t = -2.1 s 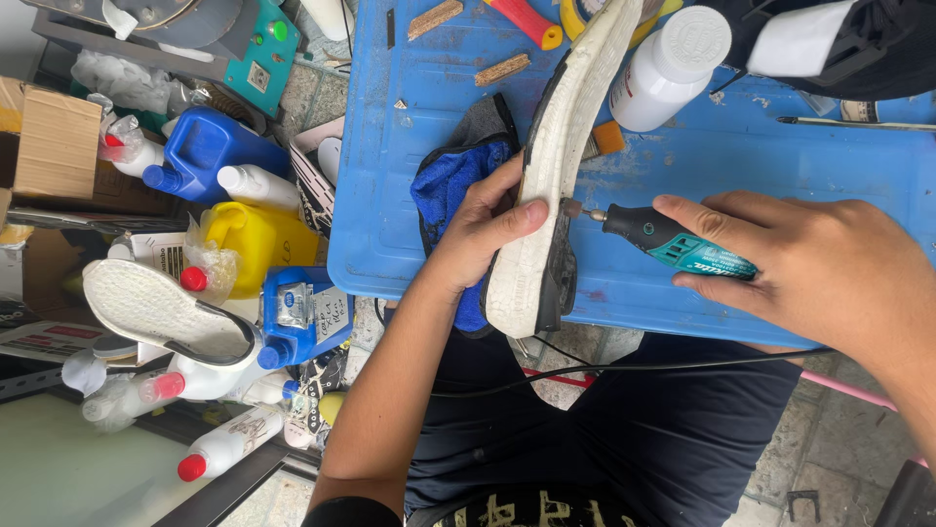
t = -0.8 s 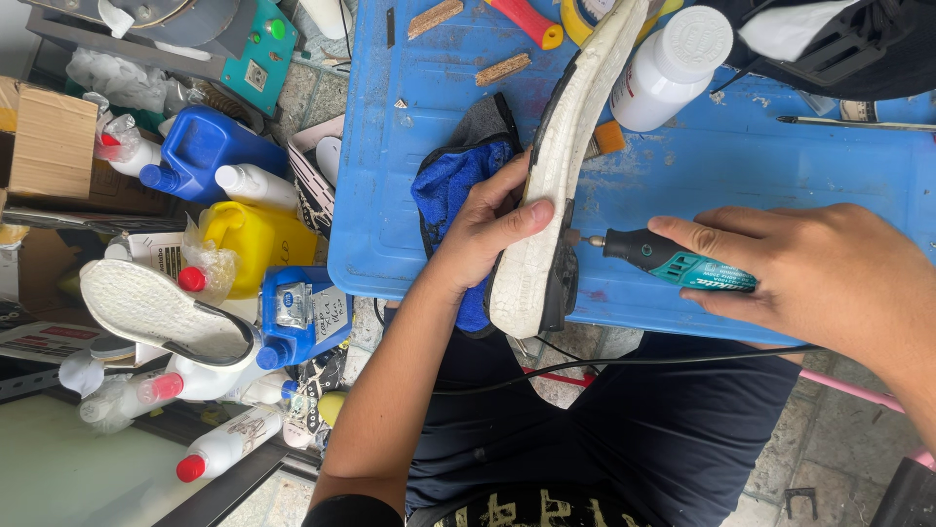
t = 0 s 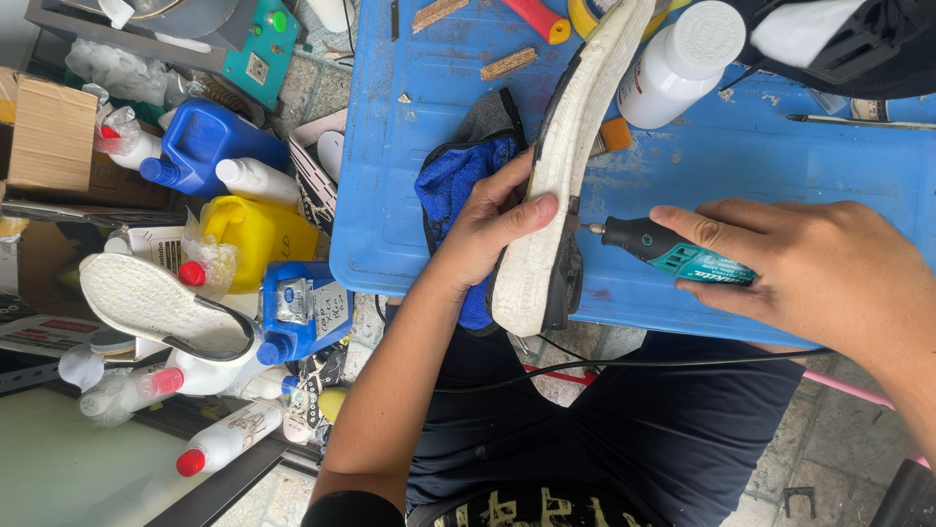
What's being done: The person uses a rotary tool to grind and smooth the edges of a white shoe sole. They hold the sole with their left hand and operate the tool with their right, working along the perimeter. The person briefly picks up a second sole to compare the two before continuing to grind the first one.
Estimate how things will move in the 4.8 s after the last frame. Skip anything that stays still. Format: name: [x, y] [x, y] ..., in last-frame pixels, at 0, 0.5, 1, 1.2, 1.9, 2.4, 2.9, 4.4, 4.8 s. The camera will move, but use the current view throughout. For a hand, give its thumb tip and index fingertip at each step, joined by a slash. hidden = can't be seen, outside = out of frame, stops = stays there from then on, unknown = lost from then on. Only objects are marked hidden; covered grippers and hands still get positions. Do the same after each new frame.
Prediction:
white shoe sole with black heel trim: [559, 161] [556, 161] [558, 162] [557, 160] [557, 161] [532, 154] [532, 156] [534, 161] [534, 135]
teal and black rotary tool: [714, 261] [719, 249] [722, 251] [724, 250] [768, 260] [739, 246] [697, 249] [693, 247] [709, 229]
left hand: [551, 207]/[556, 144] [549, 206]/[557, 144] [551, 207]/[559, 146] [551, 204]/[563, 140] [576, 184]/[517, 42] [531, 113]/[512, 28] [522, 122]/[508, 43] [535, 126]/[528, 39] [540, 110]/[529, 27]
right hand: [686, 290]/[658, 215] [690, 281]/[663, 196] [693, 281]/[668, 201] [696, 280]/[667, 198] [739, 288]/[723, 205] [703, 277]/[685, 193] [671, 275]/[647, 196] [676, 276]/[637, 198] [697, 257]/[655, 178]

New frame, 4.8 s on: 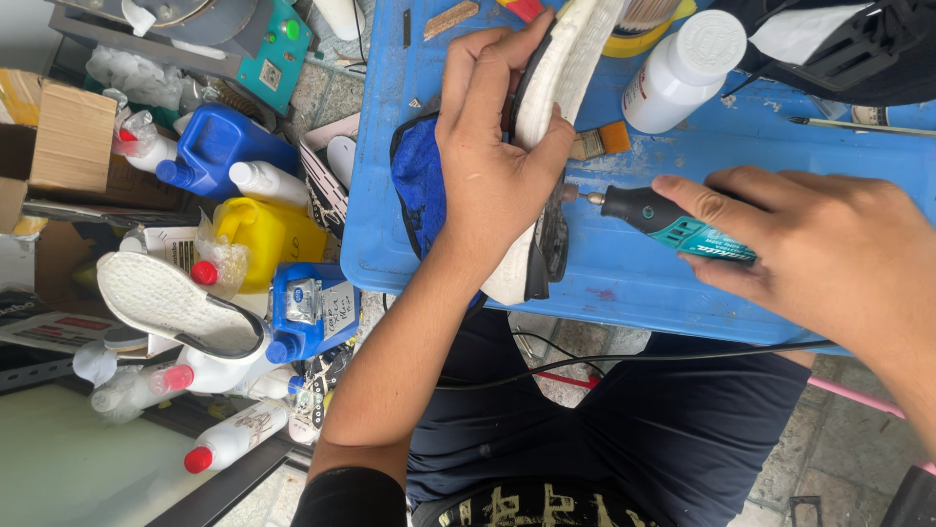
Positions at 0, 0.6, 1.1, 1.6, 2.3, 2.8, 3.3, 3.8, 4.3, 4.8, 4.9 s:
white shoe sole with black heel trim: [544, 142] [550, 135] [552, 134] [568, 139] [562, 137] [548, 130] [478, 151] [495, 156] [495, 156] [478, 156] [476, 155]
teal and black rotary tool: [717, 236] [708, 224] [697, 237] [701, 246] [703, 251] [706, 258] [775, 227] [726, 222] [732, 226] [753, 240] [742, 239]
left hand: [550, 118]/[540, 38] [569, 117]/[559, 35] [570, 116]/[560, 34] [588, 120]/[583, 40] [582, 120]/[575, 39] [560, 110]/[547, 31] [482, 148]/[409, 74] [710, 335]/[677, 254] [706, 345]/[689, 263] [431, 106]/[389, 85] [458, 104]/[417, 85]
right hand: [704, 263]/[662, 185] [696, 249]/[656, 174] [690, 270]/[653, 191] [700, 282]/[657, 206] [705, 288]/[662, 212] [701, 291]/[662, 210] [788, 220]/[755, 157] [754, 208]/[713, 165] [759, 219]/[723, 168] [724, 259]/[736, 173] [709, 269]/[731, 173]

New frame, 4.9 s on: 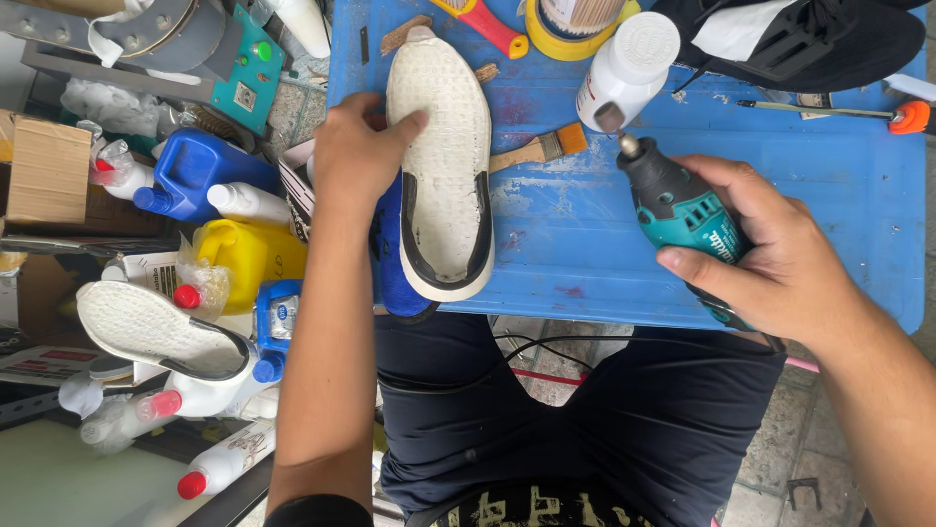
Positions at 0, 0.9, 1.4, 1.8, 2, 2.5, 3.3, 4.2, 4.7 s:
white shoe sole with black heel trim: [440, 165] [478, 118] [479, 121] [484, 123] [484, 122] [491, 121] [502, 118] stops
teal and black rotary tool: [692, 233] [649, 217] [643, 216] [647, 224] [647, 226] [648, 238] [652, 238] [651, 232] [646, 251]
left hand: [418, 117]/[378, 101] [502, 69]/outside [510, 71]/[473, 1] [523, 67]/[486, 0] [523, 66]/outside [531, 66]/[503, 3] [543, 67]/[518, 2] stops
right hand: [663, 264]/[676, 169] [623, 249]/[597, 174] [619, 247]/[590, 175] [634, 255]/[596, 184] [637, 260]/[597, 189] [637, 270]/[596, 202] [652, 275]/[604, 207] [652, 266]/[605, 202] [639, 285]/[594, 217]

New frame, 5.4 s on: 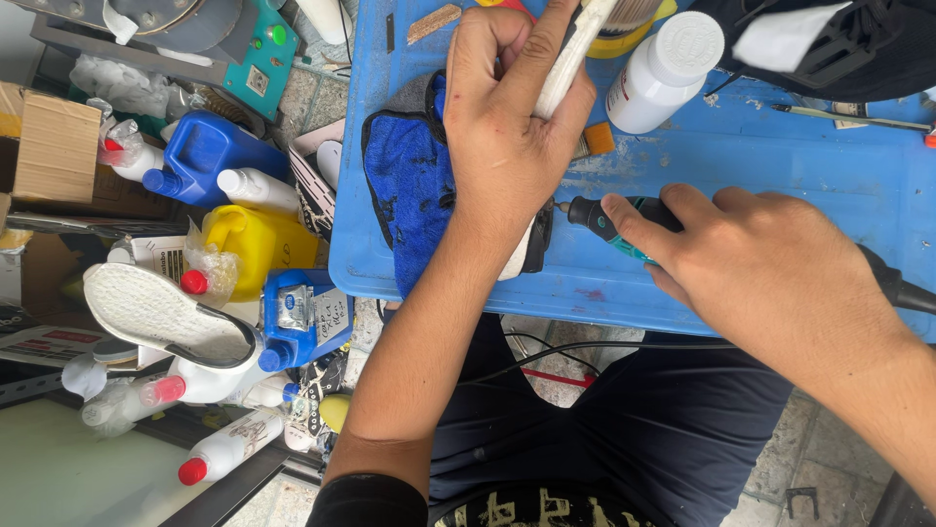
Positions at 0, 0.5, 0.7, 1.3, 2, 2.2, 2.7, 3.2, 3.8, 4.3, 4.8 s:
white shoe sole with black heel trim: [546, 114] [546, 114] [549, 113] [548, 114] [546, 116] [547, 116] [535, 116] [531, 118] stops
teal and black rotary tool: [679, 242] [677, 241] [677, 240] [676, 236] [678, 235] [678, 235] [674, 231] [667, 235] [661, 245] stops
left hand: [586, 64]/outside [582, 69]/outside [583, 68]/outside [577, 76]/outside [576, 76]/outside [577, 76]/outside [570, 70]/outside [567, 62]/outside stops
right hand: [673, 268]/[633, 209] [670, 273]/[628, 209] [673, 267]/[630, 207] [666, 261]/[623, 200] [670, 261]/[628, 205] [681, 245]/[626, 200] [666, 257]/[627, 197] [659, 256]/[622, 205] [669, 247]/[611, 208] [649, 267]/[606, 212] [647, 261]/[603, 207]

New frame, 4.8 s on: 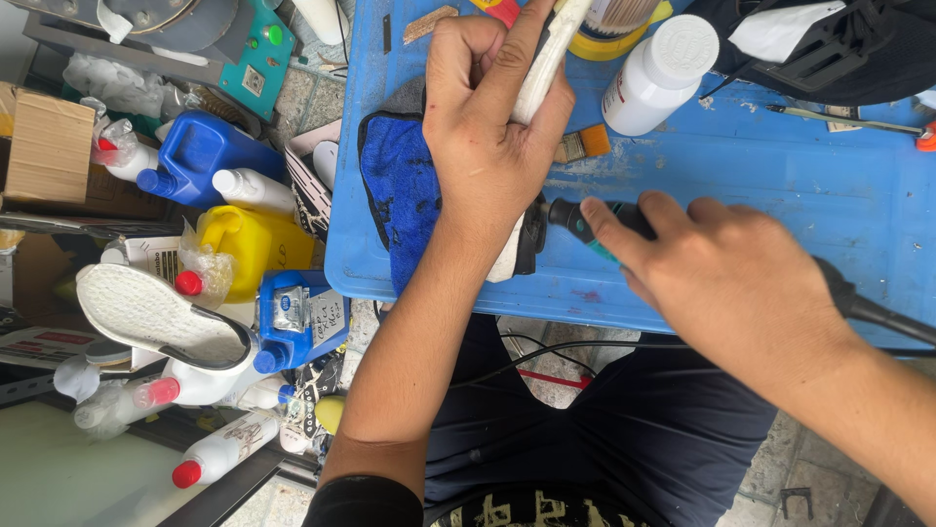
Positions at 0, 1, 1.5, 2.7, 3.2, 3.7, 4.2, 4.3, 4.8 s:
white shoe sole with black heel trim: [525, 117] [527, 117] [528, 115] [530, 115] [544, 117] stops
teal and black rotary tool: [657, 244] [664, 256] [659, 259] [654, 260] [658, 259] [649, 262] stops
left hand: [560, 65]/outside [556, 68]/outside [556, 69]/outside [543, 114]/[508, 61] [552, 108]/[533, 54] [556, 105]/[539, 47] stops
right hand: [646, 262]/[602, 208] [689, 258]/[609, 211] [683, 265]/[608, 223] [627, 291]/[604, 208] [630, 284]/[611, 202] [620, 289]/[603, 213] [624, 295]/[603, 215] stops

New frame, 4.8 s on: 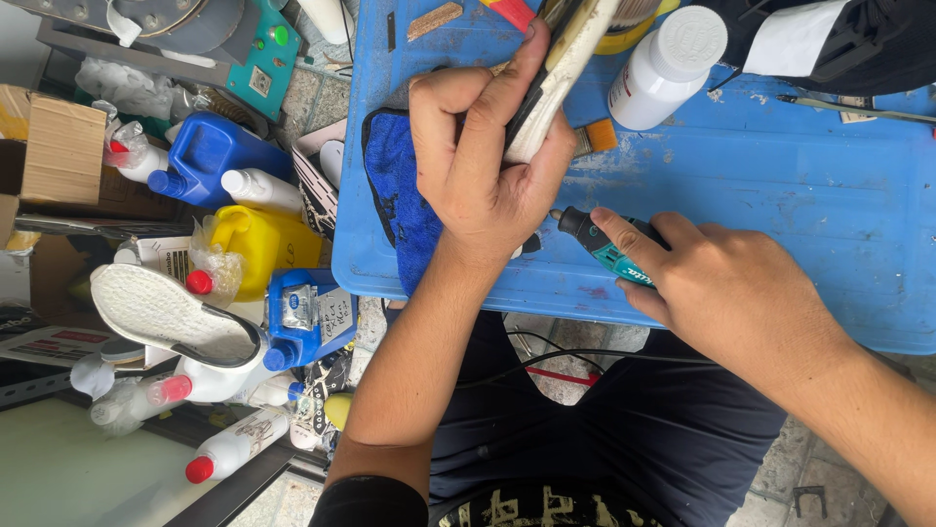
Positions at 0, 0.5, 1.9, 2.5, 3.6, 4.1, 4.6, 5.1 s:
left hand: [554, 96]/[529, 40] [566, 102]/[545, 43] [553, 103]/[524, 49] [552, 101]/[518, 41] [560, 102]/[547, 34] [556, 101]/[548, 30] [541, 105]/[513, 49] [552, 103]/[527, 46]
right hand: [629, 297]/[600, 213] [643, 289]/[621, 208] [620, 306]/[594, 222] [632, 296]/[620, 217] [623, 286]/[607, 208] [617, 286]/[600, 206] [625, 286]/[606, 205] [629, 301]/[597, 217]

